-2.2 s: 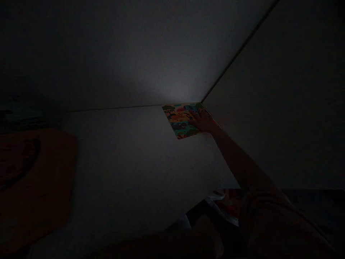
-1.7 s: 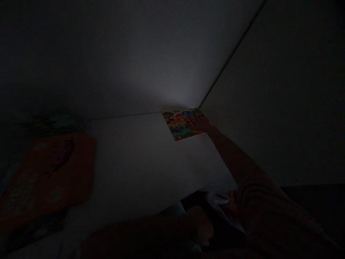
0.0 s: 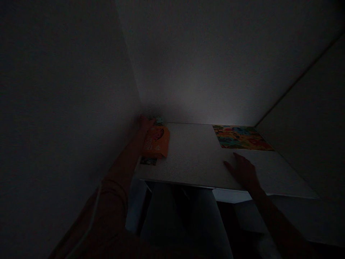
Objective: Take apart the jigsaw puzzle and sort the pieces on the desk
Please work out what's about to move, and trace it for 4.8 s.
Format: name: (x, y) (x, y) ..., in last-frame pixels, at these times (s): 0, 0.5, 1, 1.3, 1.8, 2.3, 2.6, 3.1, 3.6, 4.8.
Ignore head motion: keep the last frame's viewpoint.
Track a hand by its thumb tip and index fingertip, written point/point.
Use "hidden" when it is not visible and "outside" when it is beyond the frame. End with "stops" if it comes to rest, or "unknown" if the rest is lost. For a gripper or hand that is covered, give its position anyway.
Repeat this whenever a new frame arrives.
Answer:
orange puzzle box: (156, 141) (156, 141) (156, 141) (156, 141) (156, 137) (156, 134) stops
clear plastic bag: (158, 116) (158, 115) (197, 140) (199, 143) (199, 143) (199, 143) (200, 142) (193, 140) (188, 135) (185, 137)
pile of teal and red puzzle pieces: (157, 117) (158, 115) (196, 143) (198, 146) (198, 146) (198, 146) (199, 146) (191, 141) (185, 134) (186, 139)

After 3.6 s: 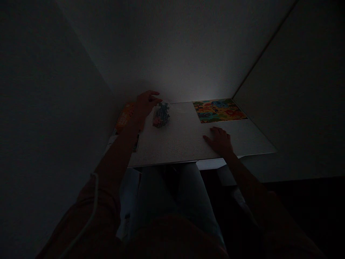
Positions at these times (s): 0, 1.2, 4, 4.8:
clear plastic bag: (166, 116) (164, 119) (137, 130) (134, 127)
pile of teal and red puzzle pieces: (161, 115) (164, 121) stops
left hand: (160, 101)/(159, 96) (160, 116)/(158, 118) (145, 139)/(134, 133) (140, 139)/(130, 134)
right hand: (205, 135)/(210, 130) (205, 136)/(210, 129) (198, 135)/(200, 126) (177, 119)/(179, 112)

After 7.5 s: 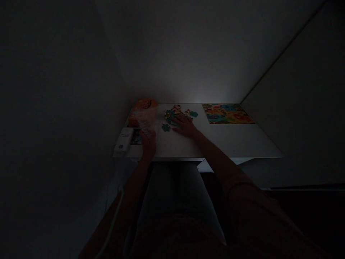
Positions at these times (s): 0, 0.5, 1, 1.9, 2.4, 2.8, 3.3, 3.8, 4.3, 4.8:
colorful assembled jigsaw puzzle: (227, 114) (227, 114) (227, 114) (230, 121) stops
clear plastic bag: (148, 121) (148, 120) (148, 120) (183, 135) (183, 134) (183, 134) (181, 133) (177, 129) (178, 131) (189, 130)
green chunk of puzzle pieces: hidden hidden hidden hidden (232, 126) (234, 118) (186, 127) (180, 130) (184, 131) (189, 132)
left hand: (153, 132)/(142, 129) (153, 132)/(146, 129) (154, 132)/(144, 127) (178, 146)/(170, 130) (178, 147)/(170, 130) (178, 147)/(170, 130) (176, 145)/(167, 129) (174, 143)/(166, 128) (179, 150)/(165, 128) (180, 144)/(178, 132)
right hand: (173, 129)/(171, 119) (175, 123)/(176, 114) (210, 126)/(216, 121) (220, 132)/(215, 125) (232, 125)/(228, 123) (233, 115)/(231, 115) (185, 129)/(181, 129) (183, 135)/(178, 116) (184, 141)/(180, 113) (195, 131)/(193, 116)

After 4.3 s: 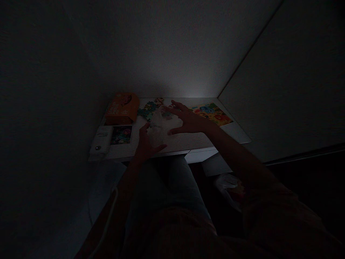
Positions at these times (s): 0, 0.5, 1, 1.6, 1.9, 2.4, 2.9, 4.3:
clear plastic bag: (162, 126) (173, 124) (177, 120) (172, 117) (174, 121) (172, 120) (172, 133) (175, 132)
green chunk of puzzle pieces: (168, 126) (173, 127) (178, 127) (170, 126) (164, 127) (166, 131) (168, 136) (167, 131)
small chunk of puzzle pieces: hidden hidden hidden hidden hidden (206, 123) (194, 133) (174, 130)
left hand: (165, 146)/(148, 124) (165, 139)/(162, 128) (156, 131)/(152, 126) (170, 135)/(160, 122) (163, 133)/(159, 128) (160, 131)/(159, 130) (162, 136)/(163, 132) (164, 139)/(166, 135)
right hand: (169, 136)/(162, 107) (178, 125)/(176, 110) (183, 120)/(180, 95) (178, 115)/(178, 93) (192, 117)/(189, 105) (203, 126)/(204, 121) (188, 133)/(188, 132) (170, 135)/(171, 131)

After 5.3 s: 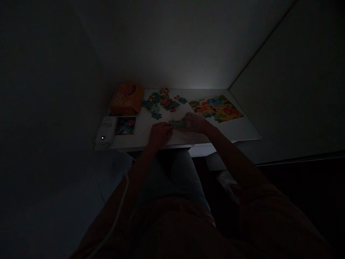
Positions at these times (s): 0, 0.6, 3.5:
clear plastic bag: (184, 124) (185, 121) (166, 120)
left hand: (170, 132)/(173, 128) (172, 133)/(173, 121) (154, 119)/(152, 117)
right hand: (182, 129)/(180, 122) (180, 125)/(179, 117) (224, 115)/(226, 113)

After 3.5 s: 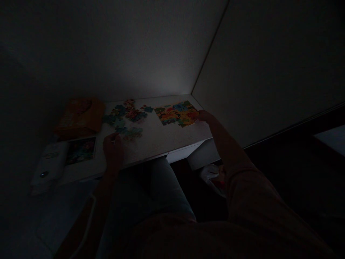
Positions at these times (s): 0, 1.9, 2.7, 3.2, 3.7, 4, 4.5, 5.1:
colorful assembled jigsaw puzzle: (178, 114) (178, 114) (178, 114) (178, 114) (178, 114) (178, 114) (177, 113) (182, 121)
clear plastic bag: (134, 135) (135, 136) (136, 136) (145, 141) (148, 140) (136, 138) (141, 140) (141, 142)
orange chunk of puzzle pieces: (191, 117) hidden (182, 119) (161, 138) (150, 136) (131, 144) stops
left hand: (118, 137)/(117, 134) (118, 136)/(119, 136) (148, 144)/(137, 136) (143, 136)/(141, 138) (142, 132)/(140, 136) (123, 127)/(121, 132) (128, 137)/(125, 141) (128, 141)/(125, 144)

